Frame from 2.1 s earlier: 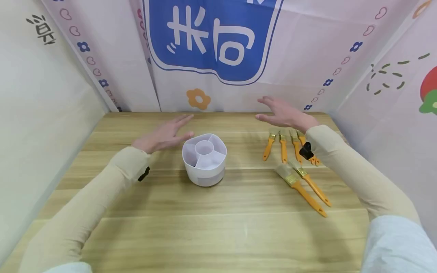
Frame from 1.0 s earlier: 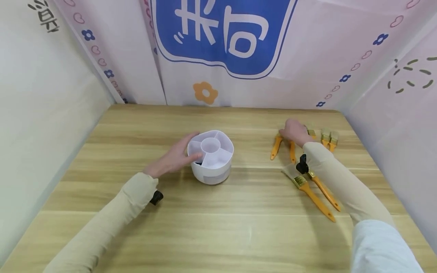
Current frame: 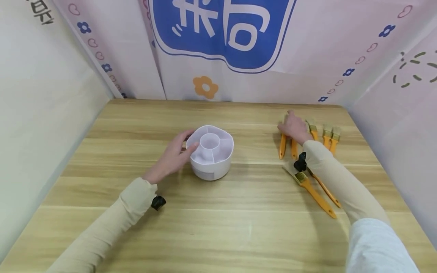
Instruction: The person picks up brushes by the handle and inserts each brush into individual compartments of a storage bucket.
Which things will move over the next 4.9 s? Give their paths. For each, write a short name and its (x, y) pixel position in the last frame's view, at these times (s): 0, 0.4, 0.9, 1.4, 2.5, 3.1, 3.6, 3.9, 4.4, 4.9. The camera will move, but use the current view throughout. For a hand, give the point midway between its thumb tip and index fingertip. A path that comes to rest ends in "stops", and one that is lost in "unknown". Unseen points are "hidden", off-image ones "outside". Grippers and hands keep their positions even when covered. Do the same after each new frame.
small orange-handled paintbrush: (284, 138) (284, 133) (279, 130) (277, 127) (265, 130) (259, 132) (256, 133) (253, 133) (244, 128) (237, 124)
left hand: (191, 137) (193, 144) stops
right hand: (279, 117) (281, 115) (281, 110) (279, 107) (264, 109) (258, 111) (254, 112) (252, 110) (245, 103) (236, 100)

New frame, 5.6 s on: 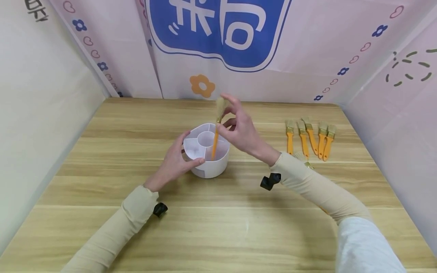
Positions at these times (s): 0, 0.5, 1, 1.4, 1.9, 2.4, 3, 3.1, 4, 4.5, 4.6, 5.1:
small orange-handled paintbrush: (217, 129) (206, 142) (203, 150) (204, 150) (206, 151) (207, 155) stops
right hand: (212, 112) (196, 135) (191, 146) (193, 147) (194, 147) (201, 143) (236, 119) (246, 116) (281, 117) stops

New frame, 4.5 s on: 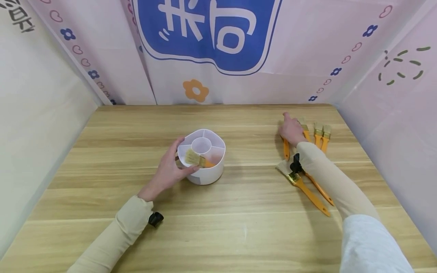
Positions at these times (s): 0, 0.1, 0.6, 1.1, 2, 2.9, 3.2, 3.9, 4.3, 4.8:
small orange-handled paintbrush: (286, 143) (286, 142) (285, 138) (286, 136) (280, 136) (270, 138) (265, 139) (257, 141) (251, 142) (241, 138)
right hand: (277, 121) (278, 121) (276, 121) (275, 117) (269, 117) (259, 119) (253, 119) (244, 120) (238, 119) (228, 114)

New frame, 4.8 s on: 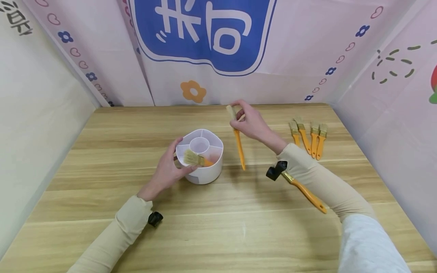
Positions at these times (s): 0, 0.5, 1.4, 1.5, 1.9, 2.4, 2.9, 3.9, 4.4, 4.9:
small orange-handled paintbrush: (238, 136) (229, 129) (212, 140) (211, 142) (210, 145) (210, 149) (210, 152) (212, 162) (207, 161) (207, 161)
right hand: (225, 114) (220, 105) (201, 120) (200, 123) (195, 136) (195, 142) (196, 147) (205, 145) (232, 131) (261, 130)

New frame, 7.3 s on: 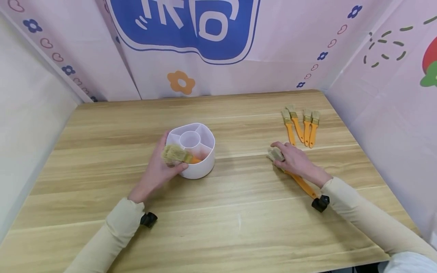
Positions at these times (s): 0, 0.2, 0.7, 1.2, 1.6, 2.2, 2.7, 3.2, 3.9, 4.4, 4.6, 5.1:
large orange-handled paintbrush: (291, 174) (291, 174) (291, 174) (291, 174) (289, 174) (286, 169) (276, 160) (268, 151) (254, 140) (244, 135) (239, 131) (223, 119)
right hand: (266, 154) (266, 154) (266, 156) (266, 156) (266, 156) (266, 150) (264, 138) (260, 127) (256, 114) (248, 106) (245, 103) (236, 90)

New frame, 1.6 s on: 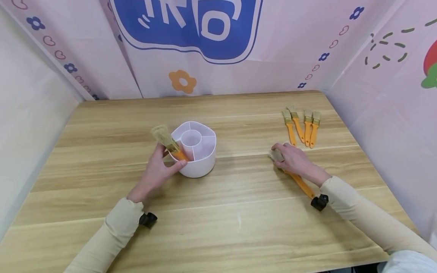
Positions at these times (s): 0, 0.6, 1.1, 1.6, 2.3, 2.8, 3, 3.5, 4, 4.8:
large orange-handled paintbrush: (291, 174) (289, 169) (282, 160) (274, 151) (259, 139) (249, 133) (245, 129) (234, 118) (213, 119) (193, 145)
right hand: (267, 156) (267, 149) (265, 137) (261, 126) (257, 113) (250, 106) (247, 103) (238, 90) (214, 92) (178, 134)

